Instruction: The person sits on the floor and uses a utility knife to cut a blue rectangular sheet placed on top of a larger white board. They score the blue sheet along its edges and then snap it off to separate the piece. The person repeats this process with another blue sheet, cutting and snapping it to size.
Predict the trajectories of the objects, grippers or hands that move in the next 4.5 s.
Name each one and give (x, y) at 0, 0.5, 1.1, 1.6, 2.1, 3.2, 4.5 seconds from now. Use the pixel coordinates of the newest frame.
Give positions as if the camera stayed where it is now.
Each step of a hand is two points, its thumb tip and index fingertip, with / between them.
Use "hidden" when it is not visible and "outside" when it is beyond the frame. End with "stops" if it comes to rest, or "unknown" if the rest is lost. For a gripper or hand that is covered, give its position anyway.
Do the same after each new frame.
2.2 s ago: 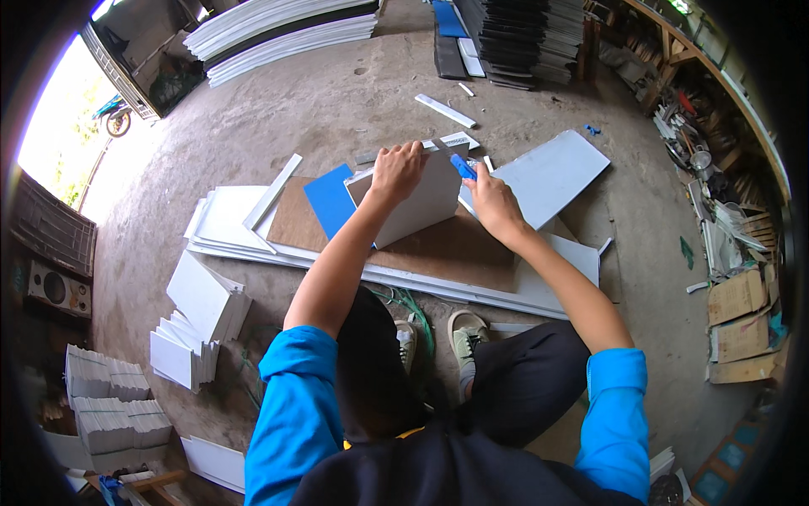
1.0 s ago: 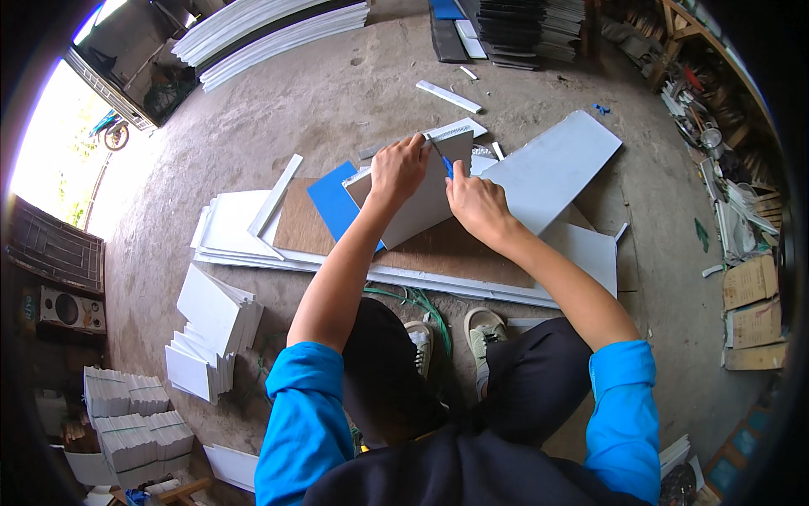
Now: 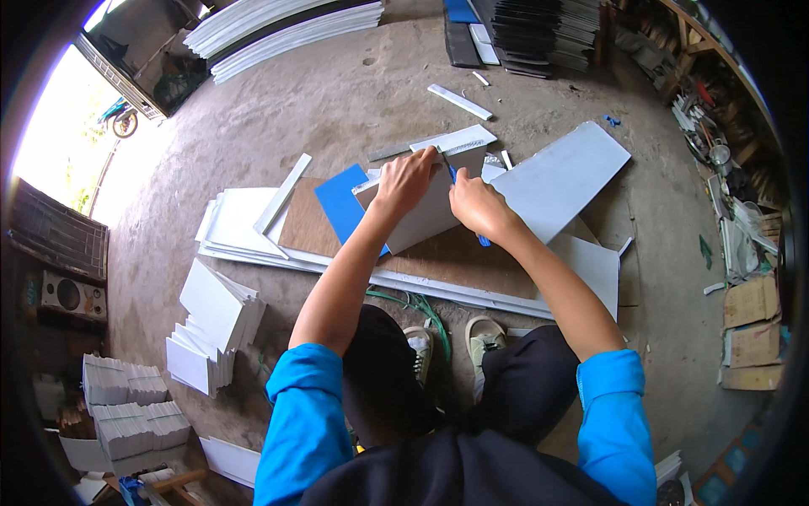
blue utility knife: (454, 177) (450, 175) (483, 221) (480, 246) (476, 278) hidden (473, 274)
small white foam panel: (423, 210) (425, 205) (427, 203) (427, 200) (419, 197) (416, 202) (263, 255)
white foam offcut strip: hidden hidden hidden hidden hidden (463, 183) (446, 176)
left hand: (437, 168)/(431, 159) (445, 157)/(435, 153) (446, 157)/(440, 152) (453, 160)/(444, 153) (448, 168)/(430, 159) (450, 171)/(433, 158) (269, 320)/(256, 304)
right hand: (456, 193)/(468, 187) (451, 188)/(460, 184) (459, 180)/(461, 188) (457, 212)/(457, 213) (453, 238)/(456, 238) (455, 249)/(461, 247) (361, 252)/(364, 241)

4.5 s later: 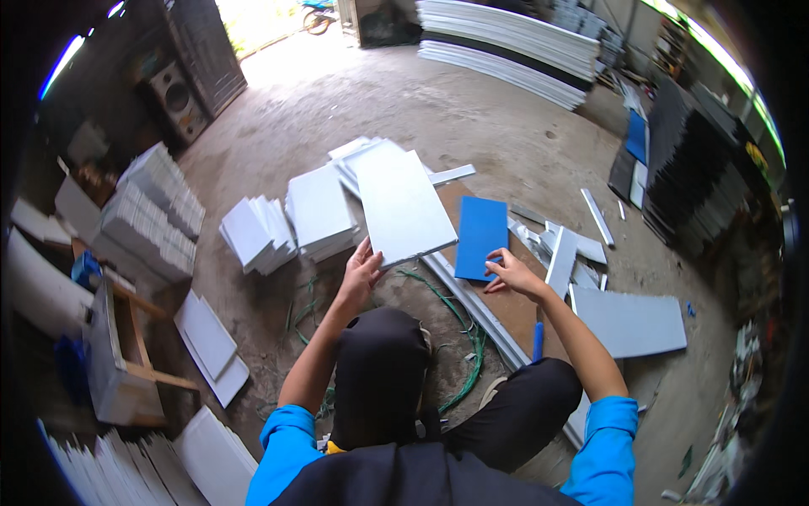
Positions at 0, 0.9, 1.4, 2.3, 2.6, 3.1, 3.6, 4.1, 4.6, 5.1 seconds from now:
blue utility knife: (538, 336) (538, 336) (538, 336) (594, 364) (593, 382) (619, 396) (633, 372) (571, 340) (575, 340) (603, 385)
small white foam panel: (404, 206) (319, 202) stops
white foam offcut strip: (561, 262) (561, 262) (561, 262) (568, 263) (572, 247) stops
long white foam board: (628, 323) (628, 323) (628, 323) (628, 323) (617, 318) (627, 314) (592, 348) (569, 356) stops
blue rectangular sheet: (482, 237) (482, 237) (482, 237) (482, 237) (482, 237) (482, 237) (482, 237) (486, 241) (487, 230) (545, 305)
left hand: (380, 252)/(374, 234) (351, 230)/(334, 213) (472, 298)/(481, 281) (554, 298)/(551, 293) (566, 305)/(555, 290) (582, 316)/(579, 301) (526, 291)/(536, 275) (474, 282)/(465, 261) (464, 244)/(459, 244) (514, 254)/(512, 258)
right hand: (485, 264)/(487, 259) (395, 235)/(395, 226) (555, 338)/(557, 331) (580, 378)/(591, 373) (582, 391)/(588, 389) (613, 397)/(618, 397) (617, 380)/(626, 378) (562, 356)/(576, 347) (567, 357)/(581, 348) (611, 387)/(622, 386)

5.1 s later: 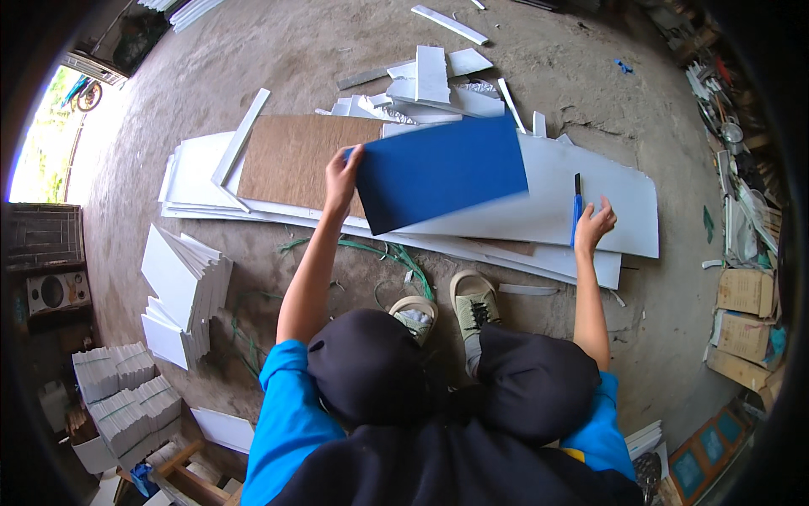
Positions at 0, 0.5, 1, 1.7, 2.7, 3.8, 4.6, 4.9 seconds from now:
blue rectangular sheet: (441, 172) (455, 196) (447, 194) stops
left hand: (358, 149)/(363, 151) (387, 190)/(380, 175) (394, 205)/(386, 180) (393, 203)/(387, 178) (387, 210)/(400, 190) (417, 239)/(404, 184) (508, 202)/(503, 183) (507, 200)/(503, 180)
right hand: (586, 204)/(599, 197) (526, 195)/(537, 179) (525, 201)/(541, 178) (525, 206)/(542, 180) (522, 209)/(537, 180) (512, 206)/(524, 177) (563, 220)/(582, 210) (569, 219)/(568, 211)

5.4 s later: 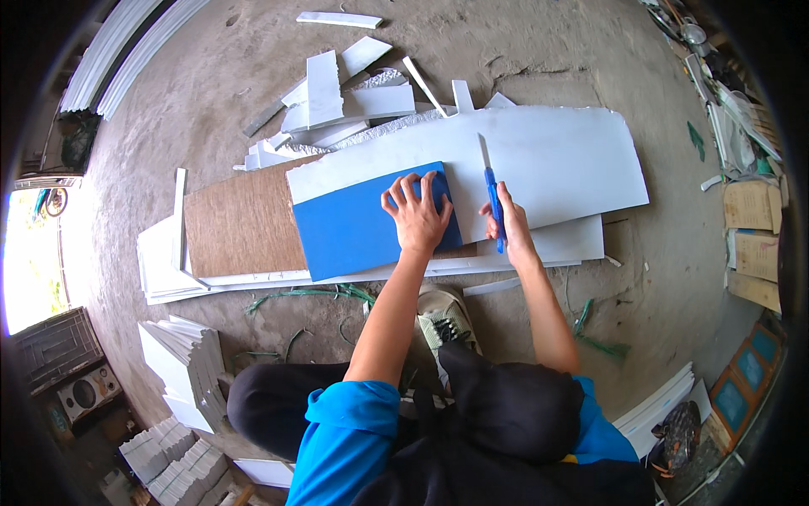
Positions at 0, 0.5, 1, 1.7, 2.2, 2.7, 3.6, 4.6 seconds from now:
blue utility knife: (493, 196) (485, 197) (473, 198) (466, 217) (458, 176) (459, 206) (472, 252) (470, 222)
left hand: (444, 199)/(433, 174) (445, 197)/(435, 174) (433, 185)/(430, 176) (446, 181)/(446, 182) (441, 196)/(438, 169) stops
right hand: (499, 186)/(485, 210) (490, 191)/(488, 218) (478, 199)/(481, 225) (469, 227)/(467, 228) (458, 183)/(468, 171) (452, 183)/(457, 172) (471, 272)/(475, 261) (448, 177)/(453, 172)

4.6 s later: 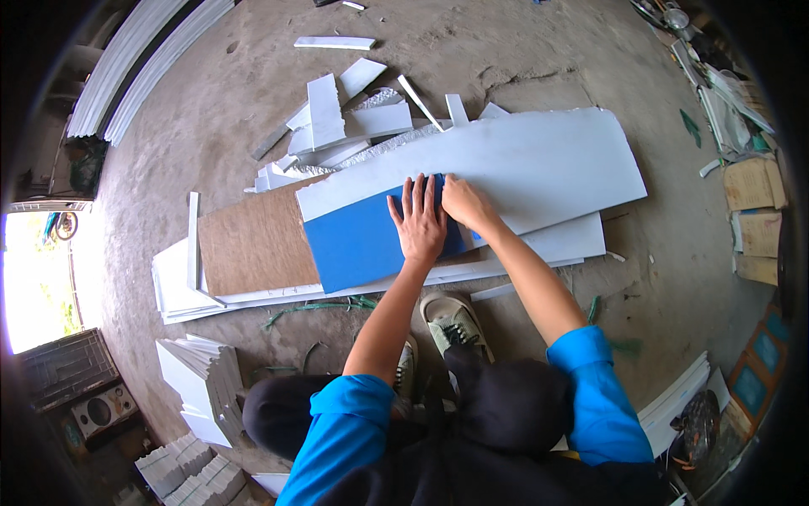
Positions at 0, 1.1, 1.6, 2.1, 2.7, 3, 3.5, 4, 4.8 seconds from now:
blue utility knife: (470, 229) (481, 235) (460, 179) (462, 145) (469, 236) (470, 240) (472, 239) (476, 237) (447, 194)
long white foam board: (483, 175) (483, 175) (483, 175) (458, 193) (468, 203) stops
blue rectangular sheet: (379, 234) (383, 231) (368, 189) (371, 186) (370, 211) (372, 211) (372, 210) (372, 213) (365, 217)
left hand: (440, 208)/(431, 177) (340, 252)/(305, 252) (337, 216)/(293, 219) (344, 212)/(293, 214) (344, 241)/(292, 233) (344, 239)/(292, 231) (344, 239)/(294, 228) (345, 236)/(295, 223) (421, 156)/(415, 164)
right hand: (446, 188)/(451, 183) (477, 219)/(474, 225) (454, 166)/(448, 171) (447, 132)/(453, 132) (466, 218)/(458, 218) (468, 223)/(457, 223) (470, 223)/(458, 221) (477, 215)/(466, 215) (439, 184)/(444, 175)

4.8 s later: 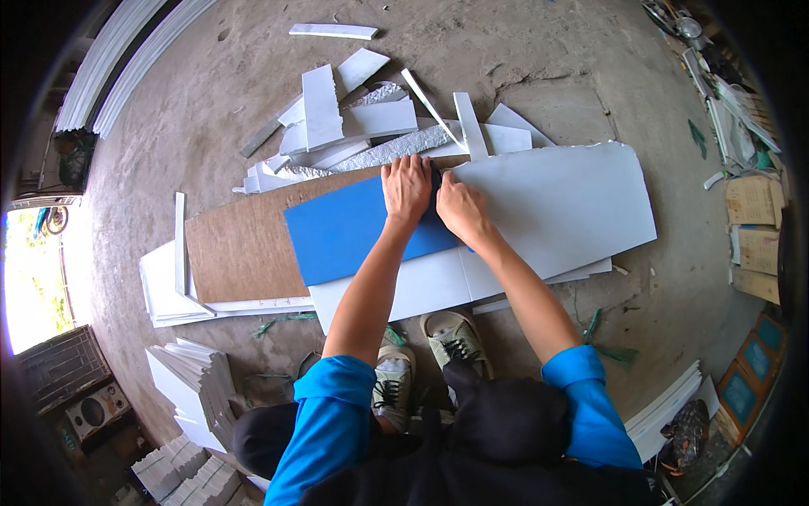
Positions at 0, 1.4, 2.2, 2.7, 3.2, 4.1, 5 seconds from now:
blue utility knife: (453, 202) (440, 187) (447, 189) (458, 228) (480, 297) (470, 268) (469, 196)
long white foam board: (487, 228) (487, 228) (487, 228) (487, 228) (487, 228) hidden (468, 182)
blue rectangular sheet: (364, 225) (361, 233) (361, 232) (361, 233) (360, 229) (358, 176) (345, 182)
left hand: (427, 160)/(419, 167) (408, 157)/(402, 169) stops
right hand: (445, 191)/(450, 181) (431, 182)/(436, 180) (449, 198)/(459, 198) (431, 182)/(434, 179) (472, 288)/(476, 284) (457, 251)/(465, 249) (460, 183)/(465, 187)

